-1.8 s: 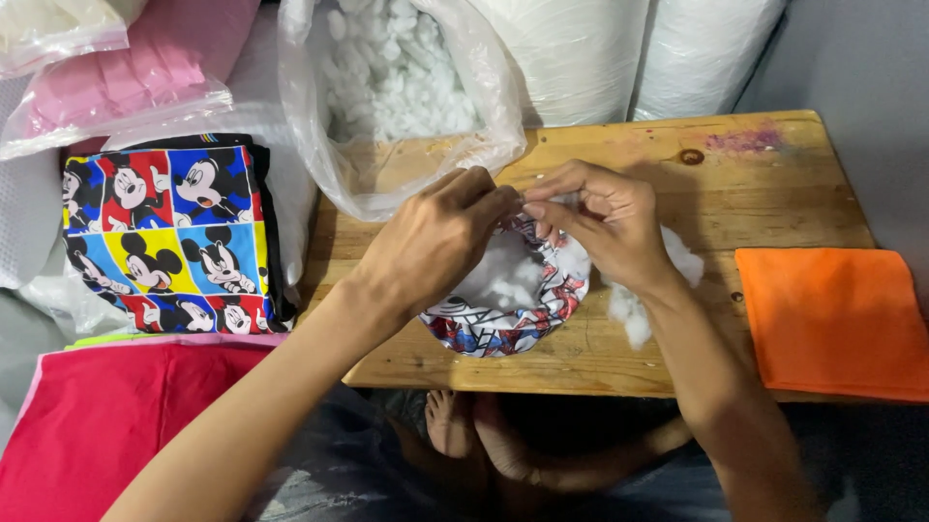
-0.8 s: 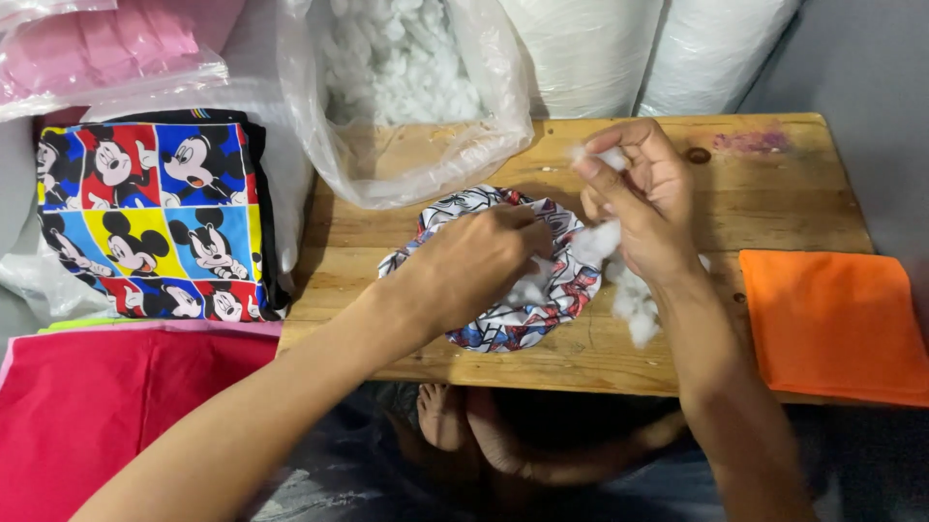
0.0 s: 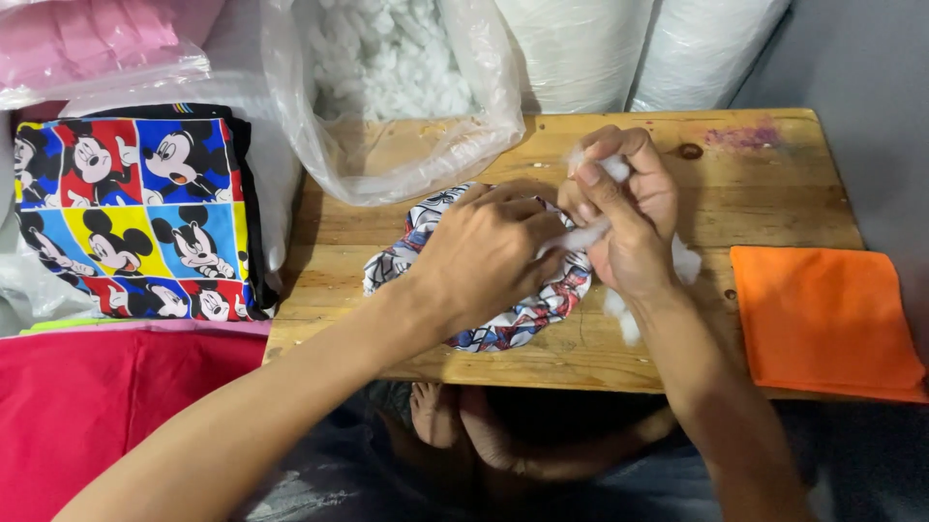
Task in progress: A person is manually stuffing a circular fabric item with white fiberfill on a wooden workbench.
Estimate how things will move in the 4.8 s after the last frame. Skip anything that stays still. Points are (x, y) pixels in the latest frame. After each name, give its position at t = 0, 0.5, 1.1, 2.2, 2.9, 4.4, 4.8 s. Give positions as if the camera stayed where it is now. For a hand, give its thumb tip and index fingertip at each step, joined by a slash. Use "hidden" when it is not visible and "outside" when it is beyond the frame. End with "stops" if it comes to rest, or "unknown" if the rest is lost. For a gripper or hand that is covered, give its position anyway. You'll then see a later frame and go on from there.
small white fiberfill tuft: (601, 181) (534, 170) (538, 176) (527, 184) (541, 178) (571, 217) (517, 207)
left hand: (570, 249)/(558, 237) (489, 205)/(482, 204) (512, 180)/(501, 195) (507, 154)/(501, 153) (529, 170)/(522, 167) (385, 63)/(379, 88) (477, 217)/(478, 204)
right hand: (583, 162)/(593, 154) (568, 161)/(570, 140) (513, 203)/(533, 199) (535, 237)/(561, 197) (527, 222)/(542, 195) (529, 231)/(520, 213) (528, 251)/(519, 244)

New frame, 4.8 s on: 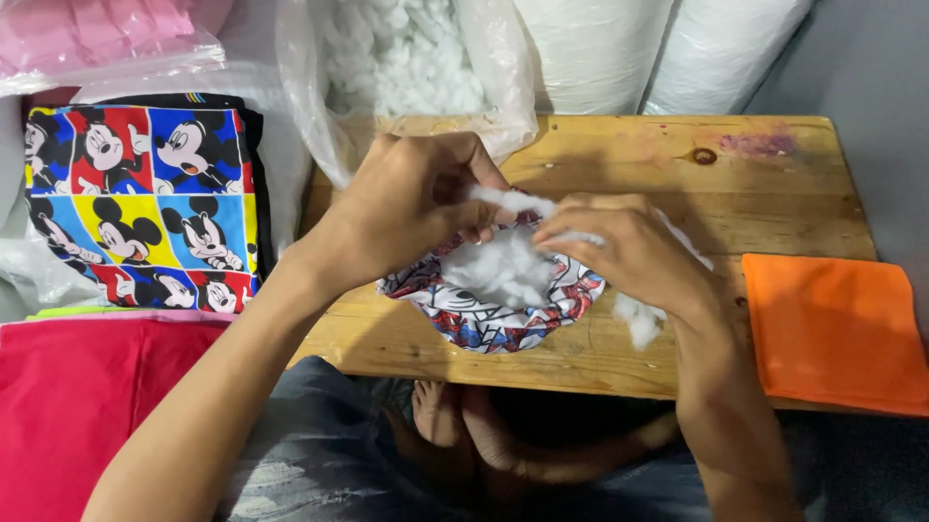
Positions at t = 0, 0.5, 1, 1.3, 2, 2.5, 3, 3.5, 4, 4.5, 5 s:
round patterned fabric cover: (493, 274) (493, 274) (493, 274) (493, 274) (493, 274) (493, 274) (493, 274) (493, 274) (501, 269) (497, 275) (461, 285)
small white fiberfill tuft: (534, 209) (575, 199) (574, 216) (634, 183) (574, 189) (543, 204) (533, 204) (523, 235) hidden hidden hidden
left hand: (495, 218)/(497, 205) (511, 215)/(503, 220) (484, 207)/(518, 198) (504, 242)/(507, 234) (497, 278)/(503, 282) (565, 232)/(566, 182) (523, 183)/(529, 187) (487, 219)/(491, 229) (476, 259)/(489, 265) (467, 220)/(449, 207) (473, 231)/(452, 234)
right hand: (543, 253)/(533, 246) (579, 197)/(574, 178) (556, 226)/(551, 216) (595, 177)/(612, 167) (577, 207)/(574, 176) (558, 215)/(559, 195) (557, 225)/(560, 209) (567, 254)/(573, 236) (528, 246)/(525, 244) (544, 229)/(549, 220) (479, 293)/(456, 272)

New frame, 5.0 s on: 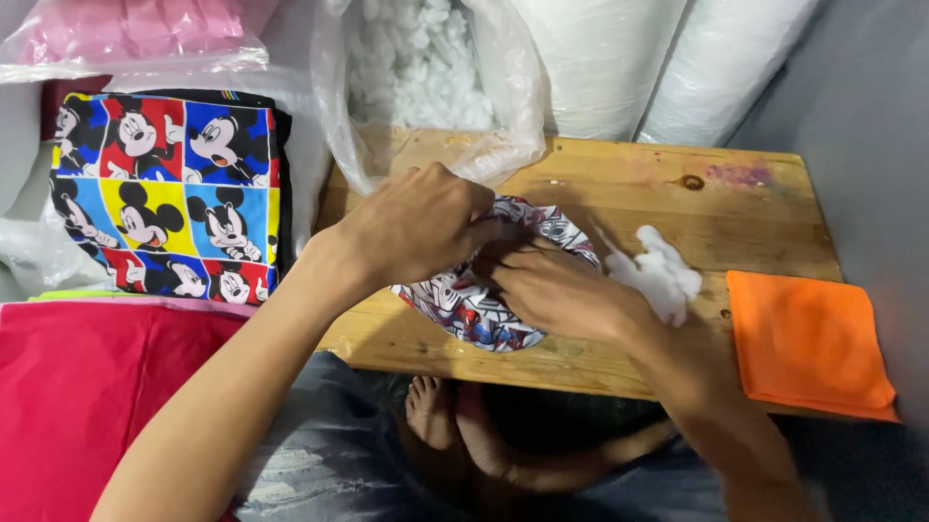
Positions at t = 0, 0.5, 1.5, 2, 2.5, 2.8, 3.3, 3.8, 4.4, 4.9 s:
round patterned fabric cover: (495, 273) (471, 281) (501, 276) (512, 275) (513, 277) (510, 275) (514, 275) (509, 275) (527, 279) (529, 281)
left hand: (498, 230)/(476, 233) (458, 211)/(445, 222) (484, 294)/(461, 287) (510, 370)/(524, 286) (488, 331)/(510, 267) (487, 354)/(472, 296) (501, 355)/(514, 278) (492, 355)/(484, 281) (535, 308)/(503, 283) (512, 321)/(502, 243)
right hand: (492, 292)/(470, 272) (499, 287)/(496, 268) (527, 344)/(540, 294) (545, 327)/(558, 296) (537, 331)/(551, 277) (532, 340)/(553, 275) (526, 354)/(540, 274) (541, 321)/(541, 266) (559, 328)/(568, 291) (569, 319)/(575, 259)

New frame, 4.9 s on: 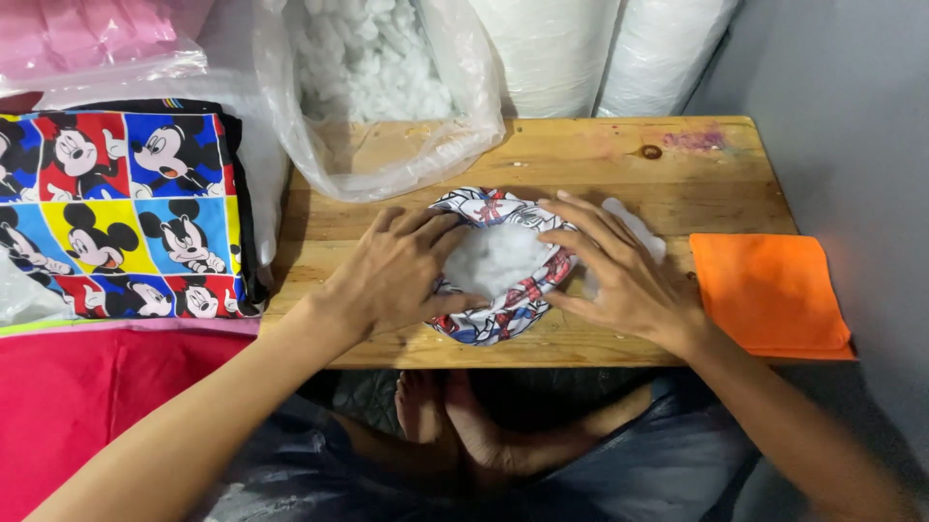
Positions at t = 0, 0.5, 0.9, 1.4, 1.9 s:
large white fiberfill clump: (627, 239) (627, 239) (609, 245) (692, 185) (586, 160)
white fiberfill strip: hidden hidden hidden (630, 200) (476, 204)
left hand: (483, 305)/(466, 229) (479, 222)/(463, 191) (497, 203)/(493, 175) (537, 228)/(530, 175) (451, 188)/(462, 181)
right hand: (537, 297)/(537, 237) (600, 314)/(607, 228) (608, 268)/(601, 233) (715, 187)/(719, 142) (608, 156)/(602, 112)

